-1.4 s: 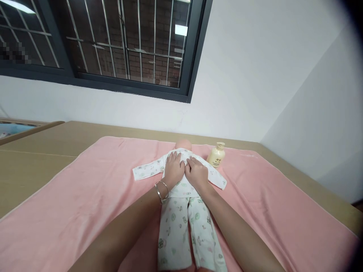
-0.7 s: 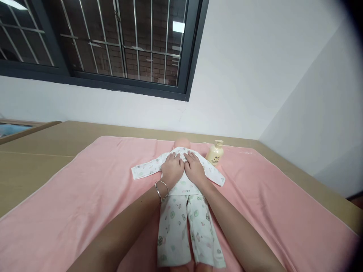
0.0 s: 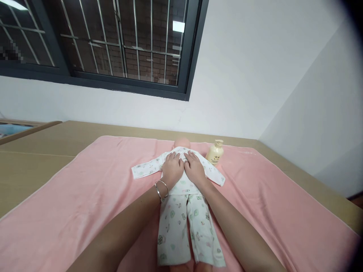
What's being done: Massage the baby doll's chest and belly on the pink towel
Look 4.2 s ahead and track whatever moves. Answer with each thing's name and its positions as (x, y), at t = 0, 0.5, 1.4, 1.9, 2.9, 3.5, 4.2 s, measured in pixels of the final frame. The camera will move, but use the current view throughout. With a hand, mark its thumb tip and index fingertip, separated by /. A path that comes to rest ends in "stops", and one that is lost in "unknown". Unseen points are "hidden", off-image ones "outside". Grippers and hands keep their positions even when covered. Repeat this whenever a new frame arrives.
left hand: (179, 159)/(180, 153) (179, 159)/(180, 154) (181, 159)/(181, 152) (181, 160)/(182, 161) (181, 159)/(179, 152) (178, 159)/(178, 152) (179, 161)/(179, 162)
right hand: (187, 161)/(184, 153) (186, 161)/(184, 153) (187, 162)/(184, 156) (187, 162)/(184, 154) (185, 160)/(187, 152) (186, 161)/(186, 151) (189, 165)/(190, 169)

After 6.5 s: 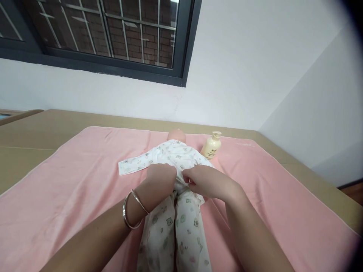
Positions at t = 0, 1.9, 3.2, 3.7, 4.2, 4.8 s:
left hand: (172, 182)/(170, 184) (192, 182)/(193, 172) (181, 148)/(190, 141) (169, 140)/(167, 126) (181, 152)/(188, 140) (168, 143)/(171, 142)
right hand: (197, 184)/(194, 187) (215, 152)/(205, 144) (158, 171)/(162, 138) (166, 164)/(161, 140) (172, 161)/(161, 143) (171, 154)/(174, 145)

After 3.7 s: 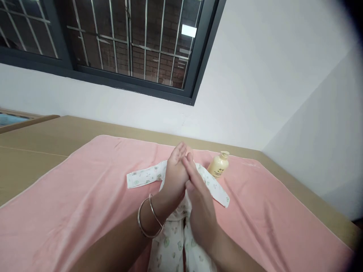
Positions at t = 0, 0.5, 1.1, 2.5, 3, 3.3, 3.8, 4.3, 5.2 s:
left hand: (187, 158)/(184, 144) (200, 172)/(206, 160) (180, 159)/(183, 158) (180, 166)/(178, 158) (184, 172)/(183, 163) (180, 165)/(178, 159) (185, 171)/(185, 163) (181, 166)/(178, 159) (180, 169)/(177, 162)
right hand: (189, 183)/(184, 159) (194, 181)/(183, 162) (182, 170)/(184, 161) (184, 177)/(187, 166) (190, 169)/(191, 164) (187, 170)/(185, 166) (189, 168)/(189, 160) (185, 177)/(186, 166) (189, 172)/(188, 174)

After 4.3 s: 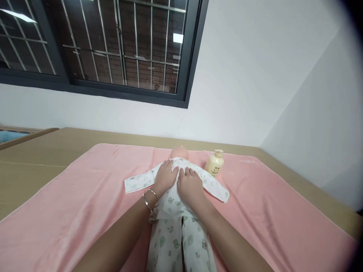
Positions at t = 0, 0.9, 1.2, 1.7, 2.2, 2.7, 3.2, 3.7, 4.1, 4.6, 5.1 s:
left hand: (177, 167)/(174, 161) (177, 170)/(174, 163) (179, 170)/(178, 163) (178, 170)/(177, 162) (179, 173)/(177, 167) (179, 169)/(176, 161) (178, 169)/(176, 161) (180, 168)/(176, 161) (181, 158)/(178, 151) (164, 142)/(163, 136) (180, 157)/(180, 146)
right hand: (181, 177)/(182, 167) (185, 172)/(185, 174) (187, 169)/(187, 162) (183, 174)/(185, 166) (185, 170)/(185, 162) (183, 171)/(183, 169) unknown

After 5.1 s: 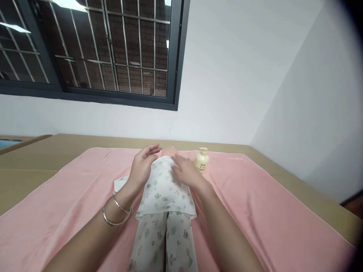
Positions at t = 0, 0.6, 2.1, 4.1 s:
left hand: (158, 155)/(159, 146) (182, 144)/(190, 146) (161, 147)/(178, 149) (135, 171)/(155, 160)
right hand: (173, 167)/(170, 157) (193, 150)/(190, 153) (169, 161)/(174, 147) (122, 230)/(138, 171)

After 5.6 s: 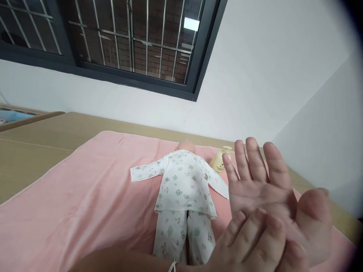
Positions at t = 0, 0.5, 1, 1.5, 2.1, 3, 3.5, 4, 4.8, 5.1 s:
left hand: (279, 255)/(279, 223) (205, 177)/(209, 151) (201, 156)/(195, 145) (180, 152)/(182, 150) (179, 155)/(182, 154) (183, 161)/(185, 157) (186, 164)/(186, 157) (184, 162)/(186, 157) (182, 162)/(184, 156) (187, 166)/(189, 160)

